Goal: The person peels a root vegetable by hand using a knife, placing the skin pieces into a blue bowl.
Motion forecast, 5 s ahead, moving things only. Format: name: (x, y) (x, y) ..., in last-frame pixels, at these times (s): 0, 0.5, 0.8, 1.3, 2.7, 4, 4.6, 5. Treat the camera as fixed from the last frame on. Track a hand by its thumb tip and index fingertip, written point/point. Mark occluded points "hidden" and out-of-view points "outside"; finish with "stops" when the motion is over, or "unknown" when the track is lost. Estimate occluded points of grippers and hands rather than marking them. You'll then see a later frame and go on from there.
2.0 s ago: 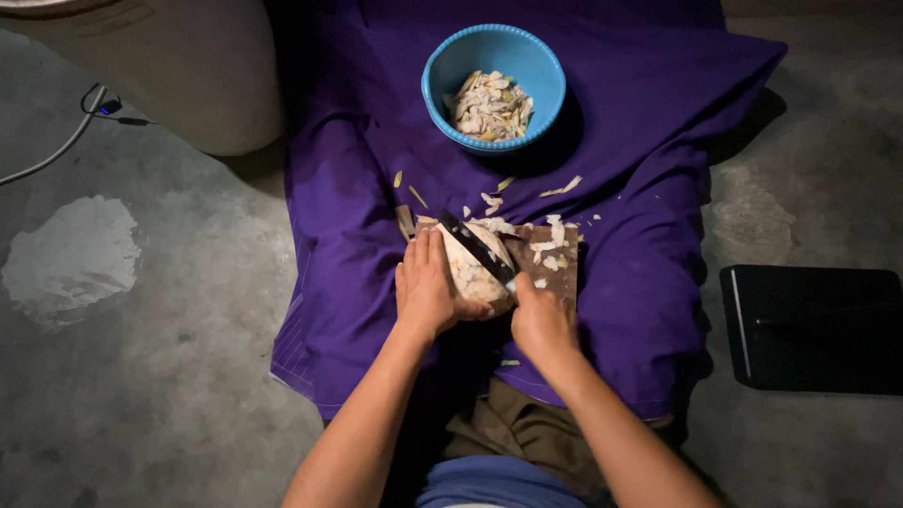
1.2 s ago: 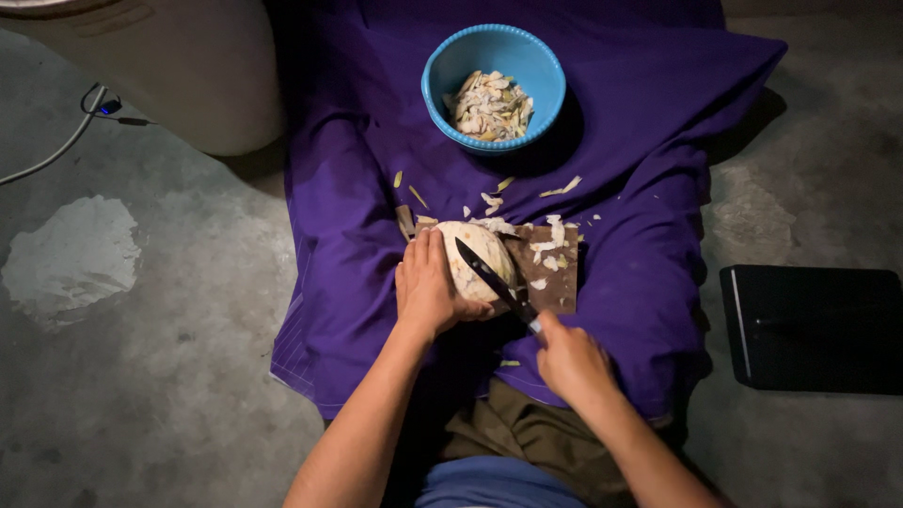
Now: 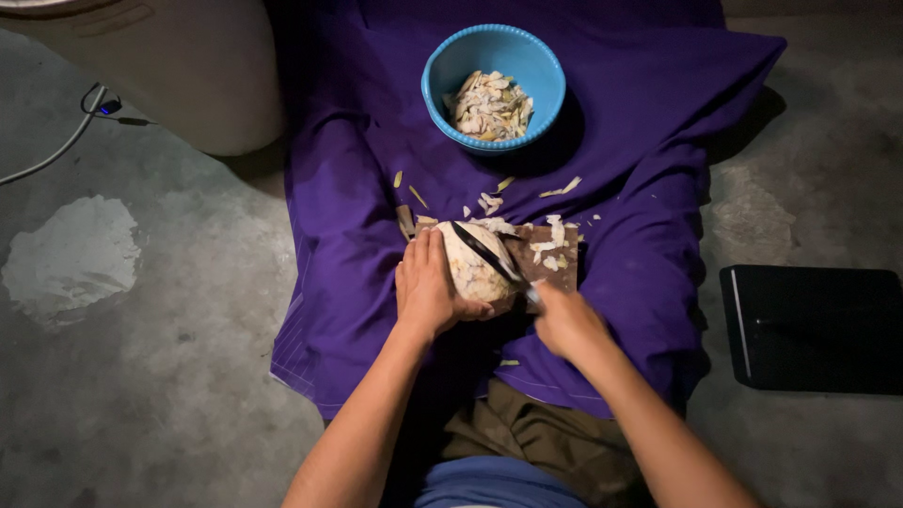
dark-bladed knife: (512, 279) (519, 275) (493, 250) (498, 244) (504, 299) (497, 256) (493, 253) (495, 246)
right hand: (547, 320)/(538, 299) (551, 315)/(541, 297) (528, 280)/(514, 258) (526, 273)/(520, 260) (527, 346)/(526, 323) (529, 288)/(518, 270) (526, 286)/(517, 272) (519, 276)/(518, 264)

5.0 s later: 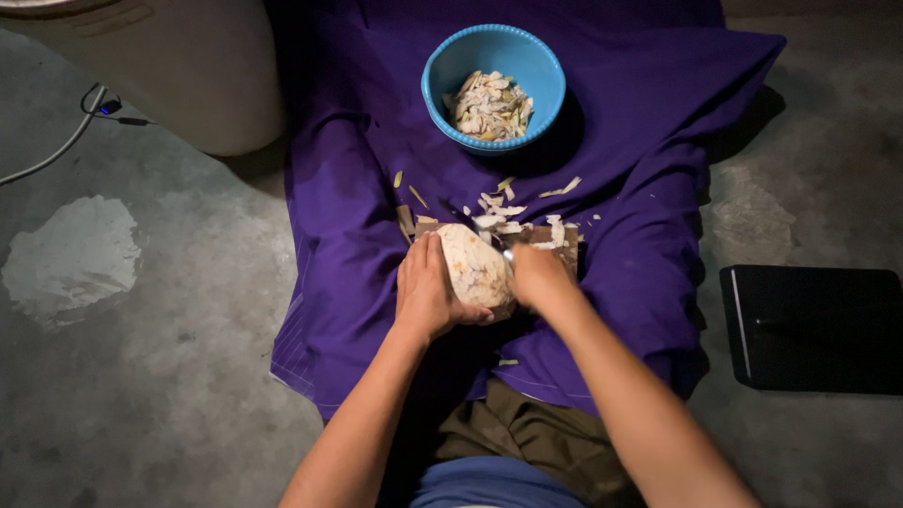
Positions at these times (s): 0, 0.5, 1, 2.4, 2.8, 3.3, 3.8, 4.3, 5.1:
dark-bladed knife: (495, 246) (501, 250) (513, 278) (500, 282) (512, 301) (511, 295) (506, 283) (500, 263) (502, 251)
right hand: (519, 275)/(518, 263) (527, 281)/(524, 272) (523, 323)/(528, 301) (532, 318)/(527, 304) (540, 345)/(539, 326) (538, 336)/(534, 318) (537, 318)/(528, 304) (526, 297)/(520, 280) (521, 280)/(520, 273)

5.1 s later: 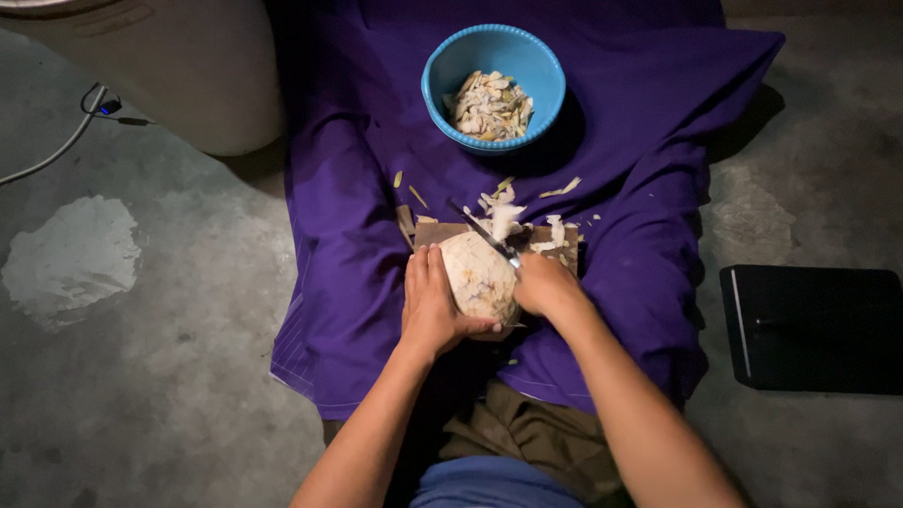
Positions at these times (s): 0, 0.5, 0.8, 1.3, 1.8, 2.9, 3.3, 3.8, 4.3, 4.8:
pale peeled root vegetable: (477, 282) (479, 281) (477, 281) (475, 280) (474, 280) (476, 279) (476, 269) (474, 261) (470, 257) (467, 255)
dark-bladed knife: (502, 251) (514, 254) (508, 285) (483, 262) (491, 258) (507, 243) (544, 278) (555, 233) (568, 220) (526, 262)
left hand: (492, 329)/(428, 245) (485, 328)/(433, 238) (486, 320)/(426, 236) (489, 324)/(428, 239) (492, 325)/(430, 239) (492, 326)/(430, 241) (482, 294)/(442, 212) (474, 303)/(459, 209) (512, 295)/(460, 214) (497, 273)/(438, 205)
right hand: (522, 280)/(520, 273) (529, 281)/(533, 272) (531, 326)/(534, 306) (504, 302)/(508, 278) (514, 294)/(513, 274) (524, 268)/(524, 261) (535, 310)/(541, 299) (540, 266)/(545, 258) (542, 255)/(548, 245) (509, 304)/(514, 292)

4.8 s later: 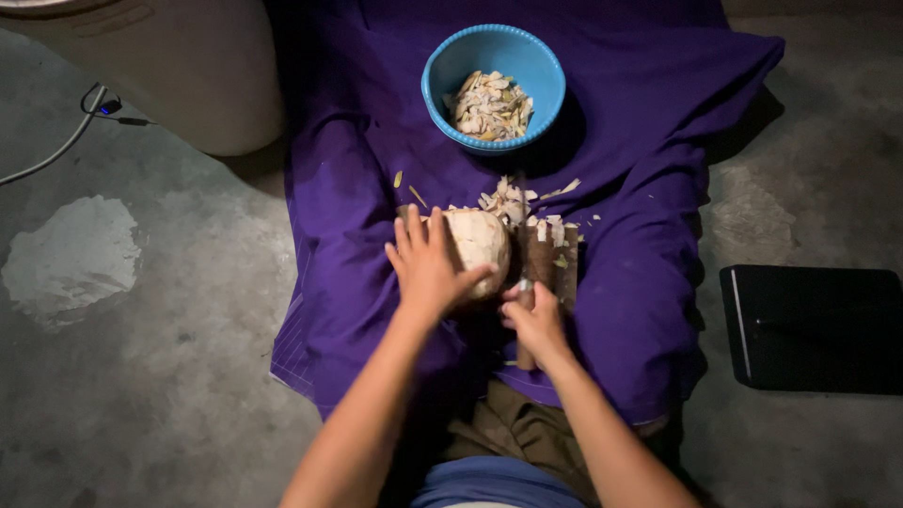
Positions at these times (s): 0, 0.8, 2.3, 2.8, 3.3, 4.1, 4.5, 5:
dark-bladed knife: (525, 262) (485, 280) (484, 261) (495, 252) (497, 259) (489, 302) (486, 290) (497, 282)
left hand: (496, 274)/(437, 206) (493, 306)/(421, 226) (493, 310)/(425, 230) (491, 315)/(424, 229) (492, 317)/(424, 230) (480, 314)/(426, 227) (484, 315)/(429, 227) (485, 320)/(428, 227)
right hand: (508, 305)/(512, 293) (490, 304)/(503, 297) (490, 276)/(509, 281) (501, 262)/(518, 279) (503, 272)/(521, 289) (491, 323)/(508, 330) (488, 309)/(509, 314) (499, 305)/(512, 316)

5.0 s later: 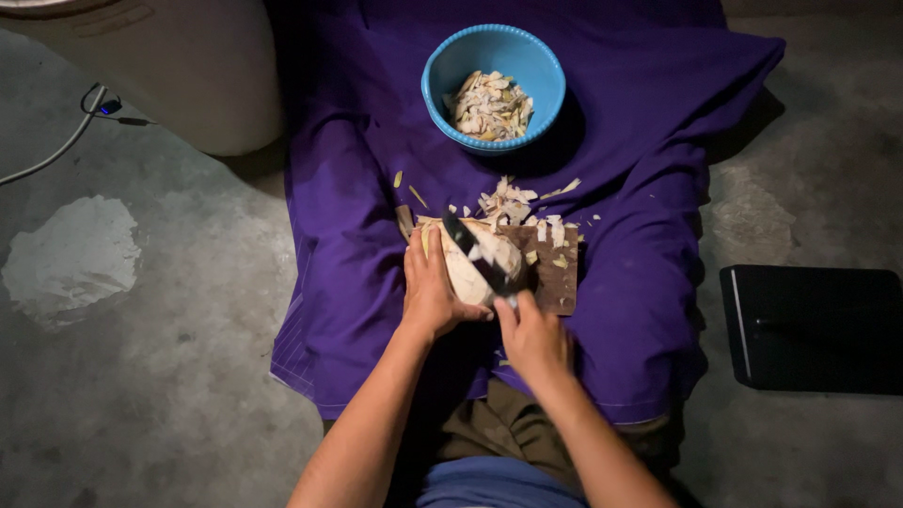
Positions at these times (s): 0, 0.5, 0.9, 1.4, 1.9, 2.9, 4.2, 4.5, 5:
dark-bladed knife: (498, 281) (491, 283) (493, 277) (496, 264) (498, 263) (511, 265) (494, 288) (484, 267) (483, 274)
right hand: (500, 304)/(513, 315) (494, 304)/(512, 312) (493, 296)/(513, 304) (498, 281)/(514, 290) (501, 283)/(518, 292) (513, 279)/(530, 300) (498, 308)/(523, 312) (486, 284)/(507, 291) (488, 292)/(511, 295)

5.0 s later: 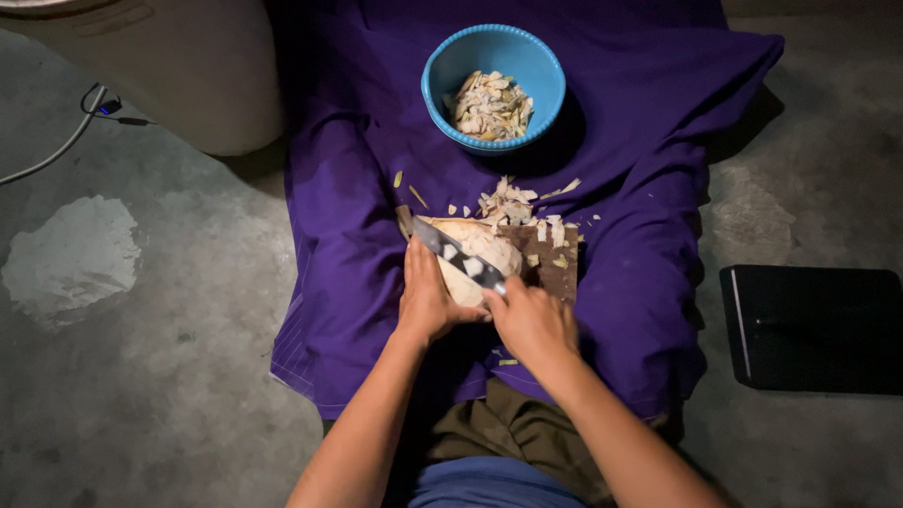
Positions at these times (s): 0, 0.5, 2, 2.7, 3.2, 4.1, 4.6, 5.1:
dark-bladed knife: (483, 274) (490, 263) (502, 267) (495, 237) (531, 250) (539, 258) (483, 287) (482, 272)
left hand: (487, 319)/(420, 231) (487, 320)/(419, 230) (486, 319)/(419, 230) (485, 321)/(420, 230) (472, 328)/(444, 227) (508, 320)/(466, 237) (476, 309)/(418, 232) (472, 311)/(417, 233)
right hand: (487, 291)/(510, 295) (493, 278)/(514, 290) (503, 279)/(526, 294) (503, 252)/(523, 276) (519, 270)/(524, 289) (523, 283)/(524, 287) (488, 309)/(498, 304) (484, 290)/(501, 298)

